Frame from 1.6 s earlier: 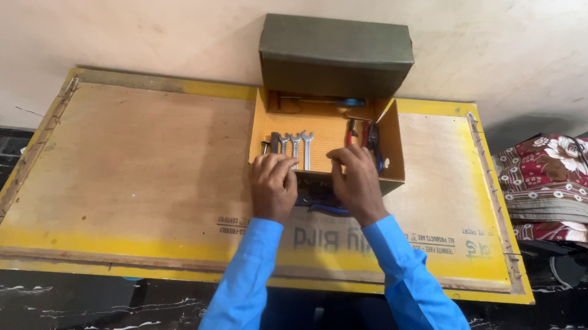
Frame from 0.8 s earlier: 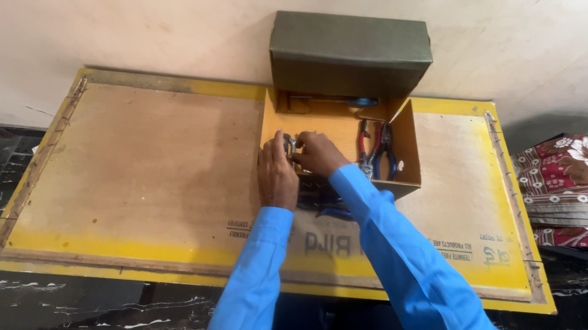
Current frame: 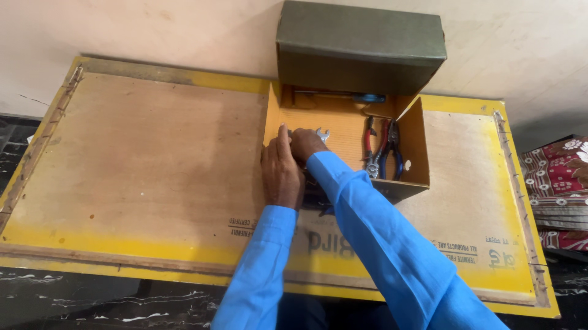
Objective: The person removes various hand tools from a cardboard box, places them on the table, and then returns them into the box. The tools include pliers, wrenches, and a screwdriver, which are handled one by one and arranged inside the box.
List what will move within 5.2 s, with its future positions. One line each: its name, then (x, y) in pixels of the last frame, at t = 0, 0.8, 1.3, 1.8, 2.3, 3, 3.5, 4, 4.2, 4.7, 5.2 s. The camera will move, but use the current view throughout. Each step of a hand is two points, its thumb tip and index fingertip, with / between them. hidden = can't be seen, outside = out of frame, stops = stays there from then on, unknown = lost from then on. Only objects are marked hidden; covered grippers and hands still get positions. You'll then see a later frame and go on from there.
dark flat metal bar: hidden (314, 129) (342, 206) (337, 204) (337, 203) (338, 203) (349, 206) stops
large silver wrench: (322, 140) (322, 140) (322, 140) (322, 140) (322, 140) (322, 140) (322, 140) (322, 140) (322, 140) (322, 140) (330, 149)
left hand: (291, 153)/(282, 124) (301, 152)/(288, 125) (326, 210)/(322, 189) (322, 209)/(314, 195) (320, 208)/(310, 197) (320, 211)/(308, 194) (326, 218)/(325, 207) (325, 215)/(326, 203) (328, 211)/(328, 198) (326, 173)/(335, 165) (322, 155)/(327, 149)
right hand: (288, 145)/(295, 148) (320, 134)/(322, 145) (358, 223)/(350, 211) (354, 213)/(353, 200) (353, 211)/(352, 200) (354, 213)/(355, 198) (449, 293)/(460, 274) (485, 315)/(491, 298) (480, 295)/(481, 278) (356, 162)/(356, 154) (322, 161)/(332, 156)

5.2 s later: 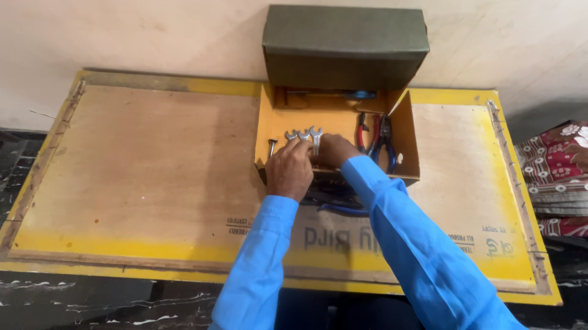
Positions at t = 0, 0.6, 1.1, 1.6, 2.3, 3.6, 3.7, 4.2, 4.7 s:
large silver wrench: (316, 147) (319, 146) (322, 138) (329, 135) (331, 213) (333, 230) (332, 228) (332, 220) (333, 219)
left hand: (305, 152)/(309, 146) (302, 153)/(309, 147) (302, 154)/(307, 147) (309, 152)/(300, 131) (302, 205)/(300, 202) (308, 235)/(304, 221) (307, 235)/(304, 221) (307, 227)/(303, 214) (307, 226)/(303, 215)
right hand: (310, 159)/(320, 153) (320, 157)/(329, 152) (324, 145)/(330, 147) (332, 139)/(329, 138) (346, 226)/(332, 217) (357, 241)/(359, 233) (357, 238)/(360, 230) (356, 230)/(361, 223) (358, 228)/(363, 220)

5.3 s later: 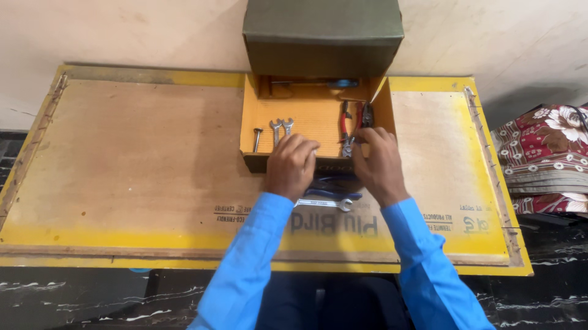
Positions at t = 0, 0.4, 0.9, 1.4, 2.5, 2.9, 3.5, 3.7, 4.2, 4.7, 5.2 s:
red-handled pliers: (350, 133) (349, 126) (345, 121) (340, 119) (325, 129) (328, 110) (316, 192) (315, 210) stops
left hand: (311, 151)/(314, 147) (310, 134)/(311, 134) (311, 134)/(311, 133) (311, 133)/(311, 134) (311, 134)/(311, 135) (312, 129)/(303, 117) (293, 196)/(282, 171) (293, 218)/(277, 191) (292, 226)/(279, 201) (292, 224)/(282, 205) (293, 224)/(284, 206)
right hand: (354, 146)/(357, 137) (339, 146)/(353, 140) (341, 138)/(346, 132) (336, 131)/(345, 117) (321, 139)/(332, 130) (326, 113)/(332, 115) (328, 216)/(324, 189) (326, 225)/(321, 197) (325, 226)/(321, 203) stops

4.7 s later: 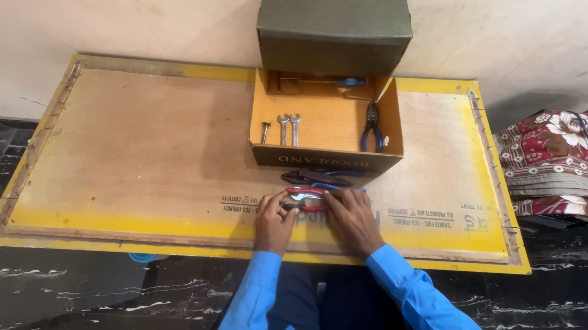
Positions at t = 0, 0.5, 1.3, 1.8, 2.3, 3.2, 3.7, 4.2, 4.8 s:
medium silver wrench: (295, 132) (295, 132) (295, 132) (295, 132) (295, 132) (315, 128) (316, 129) (316, 124) (338, 128)
left hand: (296, 211)/(287, 192) (297, 211)/(289, 193) (295, 148)/(303, 139) (296, 130)/(299, 125) (294, 133)/(296, 133) (295, 134)/(297, 133) (294, 134)/(296, 132) (294, 135)/(294, 134) (301, 151)/(291, 125)
right hand: (328, 211)/(327, 191) (327, 214)/(326, 192) (326, 157)/(330, 144) (312, 133)/(314, 135) (298, 135)/(293, 127) (308, 139)/(321, 129) (312, 141)/(323, 132) (315, 124)/(323, 126) (342, 128)/(338, 131)

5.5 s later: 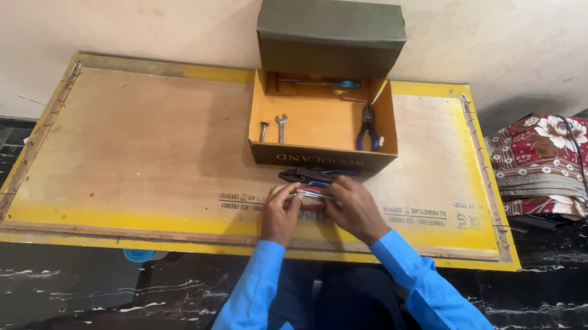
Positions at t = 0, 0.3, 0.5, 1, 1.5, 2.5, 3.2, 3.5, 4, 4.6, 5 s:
small blue-handled pliers: (367, 126) (367, 126) (367, 126) (367, 126) (367, 126) (367, 126) (365, 117) (346, 122) (349, 118) (347, 103) (335, 160)
left hand: (301, 194)/(300, 183) (301, 198)/(300, 187) (302, 198)/(300, 189) (300, 201)/(301, 194) (303, 200)/(303, 193) (296, 146)/(305, 141) (309, 130)/(312, 135) (308, 131)/(312, 136) (307, 132)/(312, 138) (312, 127)/(307, 106) (305, 152)/(296, 133)
right hand: (327, 201)/(326, 193) (326, 199)/(329, 195) (328, 198)/(330, 196) (335, 203)/(332, 196) (336, 201)/(333, 195) (338, 144)/(336, 139) (346, 137)/(359, 120) (341, 145)/(355, 127) (339, 129)/(354, 121) (344, 122)/(352, 109) (352, 192)/(351, 153)

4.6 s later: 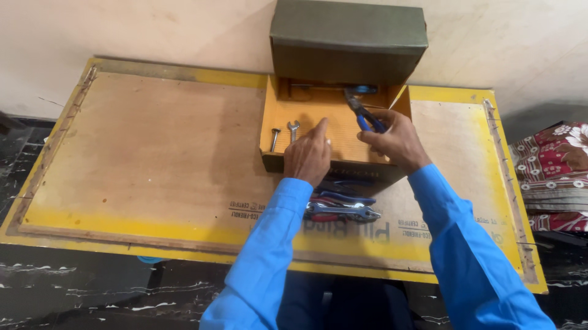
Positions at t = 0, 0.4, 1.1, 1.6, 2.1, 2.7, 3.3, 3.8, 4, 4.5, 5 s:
small silver wrench: (293, 135) (293, 135) (293, 135) (293, 135) (293, 135) (293, 135) (310, 143) (323, 149) (324, 150) (328, 150) (343, 134)
small blue-handled pliers: (364, 115) (350, 176) (330, 207) (331, 202) stops
left hand: (326, 140)/(322, 118) (319, 169)/(309, 147) (302, 212)/(295, 197) (301, 214)/(294, 194) (297, 211)/(297, 203) (304, 154)/(314, 149) (292, 133)/(297, 124) (291, 137)/(297, 128) (290, 137)/(297, 129) (291, 138)/(297, 130) (296, 139)/(292, 117)
right hand: (361, 137)/(370, 122) (368, 214)/(367, 171) (352, 231)/(348, 198) (352, 226)/(351, 202) (352, 224)/(354, 200) (333, 155)/(325, 146) (293, 143)/(289, 139) (323, 150)/(331, 146) (327, 148)/(334, 151) (329, 150)/(334, 150) (345, 133)/(340, 133)

